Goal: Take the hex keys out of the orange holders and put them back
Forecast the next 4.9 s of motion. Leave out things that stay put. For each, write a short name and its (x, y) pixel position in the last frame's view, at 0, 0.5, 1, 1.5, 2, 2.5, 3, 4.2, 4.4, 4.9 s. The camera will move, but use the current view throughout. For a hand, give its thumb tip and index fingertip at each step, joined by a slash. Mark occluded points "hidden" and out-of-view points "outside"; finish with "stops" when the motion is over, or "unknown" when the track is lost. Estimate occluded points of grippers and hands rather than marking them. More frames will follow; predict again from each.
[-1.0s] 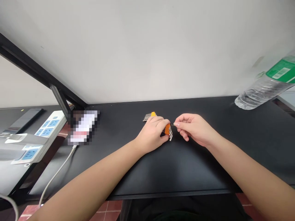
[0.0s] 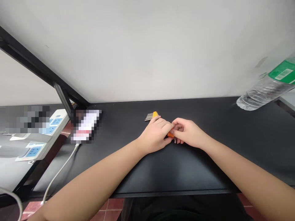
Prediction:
orange holder with hex key set: (171, 134) (183, 122) (187, 117) stops
orange hex key holder: (155, 115) (157, 116) (158, 120) (167, 127) (167, 128) (167, 128) (167, 126) (167, 125) (168, 129) (165, 128)
left hand: (170, 135)/(173, 131) (161, 122)/(160, 112) (163, 125)/(157, 118) (167, 128)/(165, 131) (168, 127)/(170, 127) (170, 126)/(170, 126) (170, 124)/(169, 123) (169, 124)/(169, 121) (171, 126)/(171, 125) (167, 127)/(169, 128)
right hand: (170, 131)/(172, 131) (186, 121)/(184, 121) (175, 128)/(174, 128) (173, 132)/(170, 130) (174, 129)/(169, 128) (170, 127)/(166, 122) (170, 125)/(167, 122) (170, 129)/(165, 120) (170, 125)/(168, 123) (175, 122)/(174, 122)

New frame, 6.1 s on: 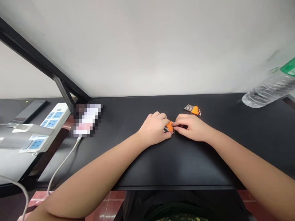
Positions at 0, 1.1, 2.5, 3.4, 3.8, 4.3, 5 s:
orange hex key holder: (170, 126) (169, 125) (164, 123) stops
left hand: (171, 131)/(169, 127) (170, 131)/(167, 127) (166, 128)/(165, 122) (168, 130)/(164, 127) stops
right hand: (176, 128)/(173, 130) (178, 125)/(178, 129) (180, 123)/(177, 122) (179, 128)/(177, 127) (178, 126)/(177, 129) (180, 124)/(180, 127) (186, 122)/(184, 121)

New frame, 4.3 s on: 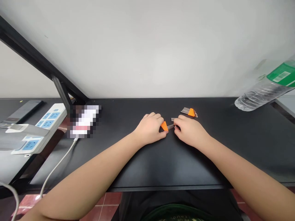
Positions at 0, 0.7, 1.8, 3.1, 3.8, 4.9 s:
orange hex key holder: (164, 126) (164, 126) (164, 125) (163, 120) stops
largest silver hex key: hidden hidden hidden (173, 115) (174, 118) (166, 114)
left hand: (166, 131)/(162, 127) (165, 130)/(161, 127) (164, 130)/(163, 126) (163, 126)/(163, 119) (164, 126)/(166, 119) (164, 126)/(164, 117)
right hand: (177, 126)/(177, 129) (183, 124)/(181, 123) (182, 122)/(176, 119) (185, 117)/(179, 118) (188, 118)/(180, 120) (188, 120)/(187, 123)

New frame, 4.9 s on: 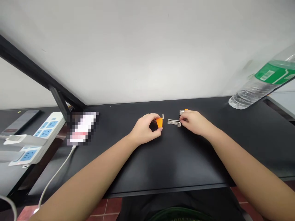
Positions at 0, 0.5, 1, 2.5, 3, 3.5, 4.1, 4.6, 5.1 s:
orange hex key holder: (159, 123) (159, 122) (160, 122) (162, 124) (164, 125) (167, 128) (162, 123) stops
large silver hex key: hidden (171, 117) (171, 119) (168, 121) (170, 122) (171, 121) (165, 118) (166, 118) (163, 117)
left hand: (160, 129)/(160, 120) (160, 128)/(160, 119) (161, 127)/(160, 118) (163, 130)/(163, 121) (165, 131)/(166, 121) (167, 133)/(172, 125) (165, 129)/(164, 119) (165, 129)/(164, 119) (163, 128)/(162, 118)
right hand: (184, 121)/(183, 124) (181, 120)/(178, 121) (180, 119)/(174, 122) (176, 124)/(167, 123) (172, 116)/(173, 120) (170, 119)/(175, 127) (182, 122)/(180, 124) (185, 123)/(185, 125) (178, 120)/(176, 123)

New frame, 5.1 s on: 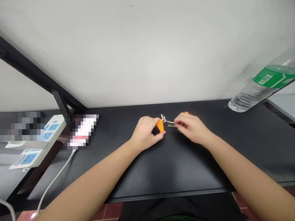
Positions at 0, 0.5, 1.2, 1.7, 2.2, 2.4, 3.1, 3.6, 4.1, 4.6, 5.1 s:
medium silver hex key: (171, 123) (169, 125) (166, 126) (167, 126) (165, 125) (165, 124) (166, 125) stops
slim silver hex key: hidden hidden hidden (174, 124) (179, 122) (170, 126) (170, 126) (168, 128) stops
small silver hex key: hidden hidden hidden (173, 127) (173, 127) (173, 127) (173, 127) (173, 127) (173, 127) (173, 127) (180, 124)
right hand: (178, 124)/(176, 126) (178, 126)/(171, 128) (181, 126)/(179, 128) (183, 127)/(183, 128) (183, 127)/(184, 127) (177, 126)/(176, 129) (178, 125)/(173, 130) (175, 132)/(167, 135) (172, 130)/(172, 133) (182, 126)/(181, 129) (187, 129)/(188, 130)

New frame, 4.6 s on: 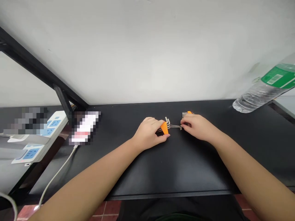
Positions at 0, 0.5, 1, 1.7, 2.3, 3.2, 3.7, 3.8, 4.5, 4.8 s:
small silver hex key: (176, 126) (183, 124) (172, 126) (172, 127) (169, 128) (170, 129) hidden hidden hidden hidden
right hand: (185, 125)/(184, 128) (190, 129)/(191, 130) (181, 127)/(175, 129) (181, 128)/(174, 131) (176, 133)/(169, 135) (174, 130)/(173, 133) (173, 132)/(165, 115) (171, 134)/(164, 114) (177, 131)/(167, 115) (186, 126)/(185, 129)

